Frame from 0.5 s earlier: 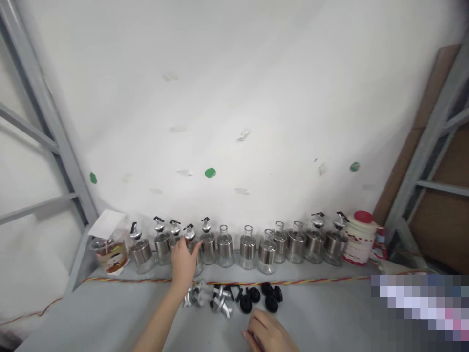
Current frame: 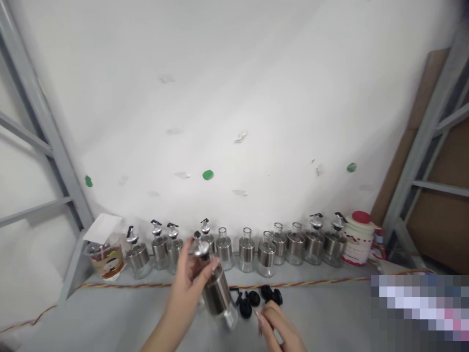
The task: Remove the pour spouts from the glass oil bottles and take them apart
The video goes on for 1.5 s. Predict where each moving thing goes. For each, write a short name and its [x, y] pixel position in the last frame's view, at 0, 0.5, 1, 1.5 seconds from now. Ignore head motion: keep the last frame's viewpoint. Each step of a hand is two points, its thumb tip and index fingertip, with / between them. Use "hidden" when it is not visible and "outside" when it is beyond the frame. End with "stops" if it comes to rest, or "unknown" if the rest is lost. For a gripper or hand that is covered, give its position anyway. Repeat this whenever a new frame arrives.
glass oil bottle with steel sleeve: [216, 291] [224, 351] outside outside
silver pour spout: [201, 248] [234, 323] [241, 341] [237, 345]
black spout flip lever: [198, 236] [239, 311] [245, 325] [244, 325]
left hand: [210, 261]/[194, 238] [235, 341]/[236, 310] unknown
right hand: [261, 317]/[262, 337] [256, 312]/[258, 336] [244, 320]/[256, 340] [257, 304]/[261, 323]

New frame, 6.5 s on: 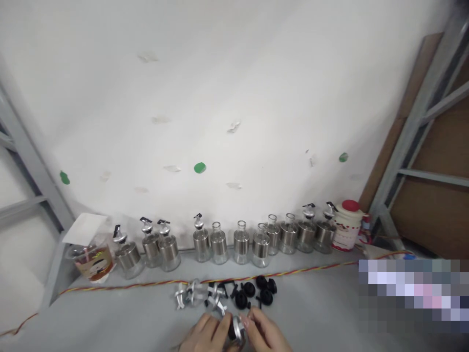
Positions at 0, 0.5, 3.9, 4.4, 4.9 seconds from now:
silver pour spout: [239, 329] [265, 304] hidden [230, 332] [236, 336]
black spout stopper: [232, 330] [257, 304] hidden [223, 333] [228, 334]
right hand: [242, 316]/[249, 331] [268, 299]/[270, 319] unknown

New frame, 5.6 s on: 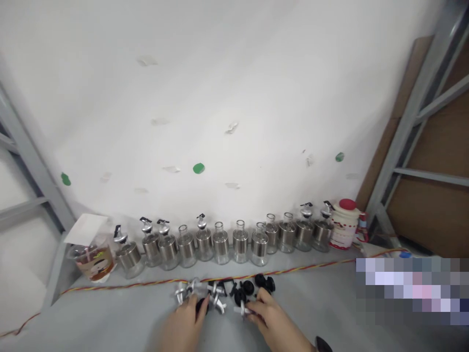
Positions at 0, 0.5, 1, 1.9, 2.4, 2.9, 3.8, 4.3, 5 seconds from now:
glass oil bottle with steel sleeve: [130, 258] [130, 258] [131, 259] [120, 275] [202, 329] [216, 335] [217, 343] stops
silver pour spout: [243, 308] [249, 312] [249, 308] [255, 293] [258, 286] stops
silver pour spout: [120, 237] [120, 237] [120, 237] [107, 254] [204, 275] [238, 305] [244, 324] [246, 351] [220, 293]
black spout flip lever: [117, 230] [117, 230] [117, 230] [104, 246] [206, 263] [243, 295] [254, 318] [261, 348] [222, 278]
left hand: [203, 299]/[202, 307] [179, 270]/[175, 278] [128, 243]/[107, 243] [122, 257]/[114, 254] [203, 290]/[203, 277] [232, 327]/[230, 300] [239, 350]/[235, 316] unknown
right hand: [253, 312]/[243, 316] [262, 309]/[250, 290] [259, 307]/[249, 290] unknown

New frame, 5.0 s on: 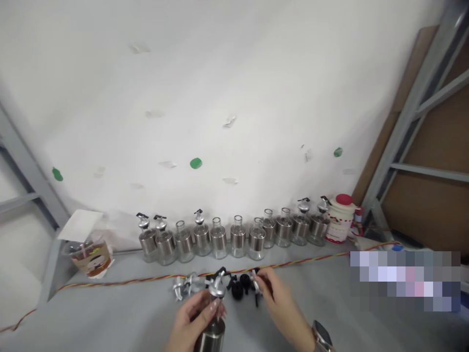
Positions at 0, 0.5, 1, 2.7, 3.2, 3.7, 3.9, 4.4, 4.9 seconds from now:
glass oil bottle with steel sleeve: [212, 335] [206, 331] [208, 338] hidden [211, 328] [221, 333] [220, 331] [208, 328] [117, 261]
silver pour spout: [217, 287] [227, 297] [240, 311] hidden [234, 298] [243, 311] [245, 307] [265, 273] [251, 293]
black spout stopper: hidden hidden [233, 317] hidden [227, 306] [237, 316] [239, 311] [258, 274] [244, 297]
black spout flip lever: [219, 273] [233, 283] [248, 301] hidden [248, 283] [246, 289] [245, 291] [242, 298] [242, 298]
left hand: [216, 303]/[220, 299] [227, 321]/[223, 296] [233, 332]/[229, 307] unknown
right hand: [258, 276]/[257, 281] [248, 301]/[244, 270] [246, 309]/[243, 292] [273, 269]/[265, 272] [249, 288]/[243, 279] [240, 293]/[247, 313] [244, 294]/[251, 312] [262, 271]/[264, 286] [250, 287]/[258, 303]

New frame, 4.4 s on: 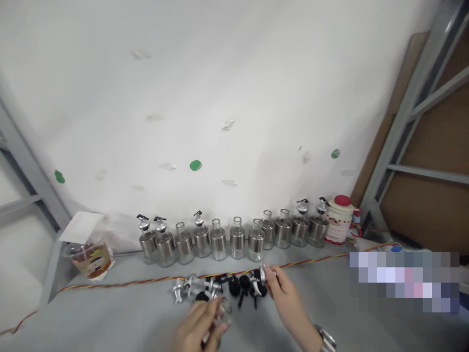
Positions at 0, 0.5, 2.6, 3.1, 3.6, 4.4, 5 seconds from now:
glass oil bottle with steel sleeve: [207, 328] [118, 261] [129, 251] stops
silver pour spout: [264, 274] [250, 293] hidden [230, 322] [240, 305] stops
black spout stopper: [257, 275] [243, 298] hidden [223, 324] [191, 297] [182, 308] [174, 317]
left hand: [221, 320]/[220, 295] [120, 243]/[108, 239] unknown
right hand: [261, 271]/[264, 287] [249, 287]/[257, 303] unknown

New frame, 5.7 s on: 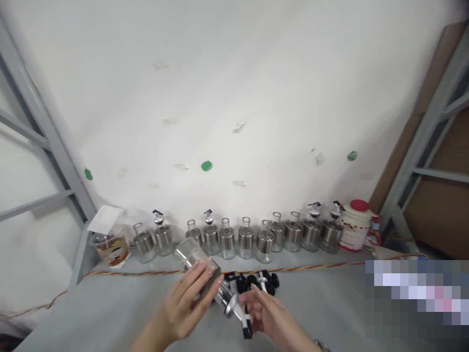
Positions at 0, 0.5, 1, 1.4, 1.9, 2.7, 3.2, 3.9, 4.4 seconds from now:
glass oil bottle with steel sleeve: [201, 269] [212, 274] [214, 281] [211, 272] [216, 271] [170, 245] [178, 242] stops
silver pour spout: [234, 307] [245, 319] [256, 312] [253, 309] [253, 309] [250, 312] [249, 305] [238, 316] [235, 309]
left hand: [202, 289]/[219, 283] [216, 314]/[238, 304] [221, 292]/[239, 287] [217, 291]/[238, 284] [217, 285]/[238, 282] [177, 242]/[166, 233] [187, 252]/[181, 239] [234, 326]/[232, 307] [233, 322]/[228, 304]
right hand: [255, 288]/[238, 304] [242, 327]/[237, 322] [247, 319]/[241, 298] [243, 320]/[239, 295] [244, 318]/[240, 295] [237, 320]/[234, 300] [243, 320]/[239, 287] [239, 328]/[234, 288] [245, 329]/[235, 297]

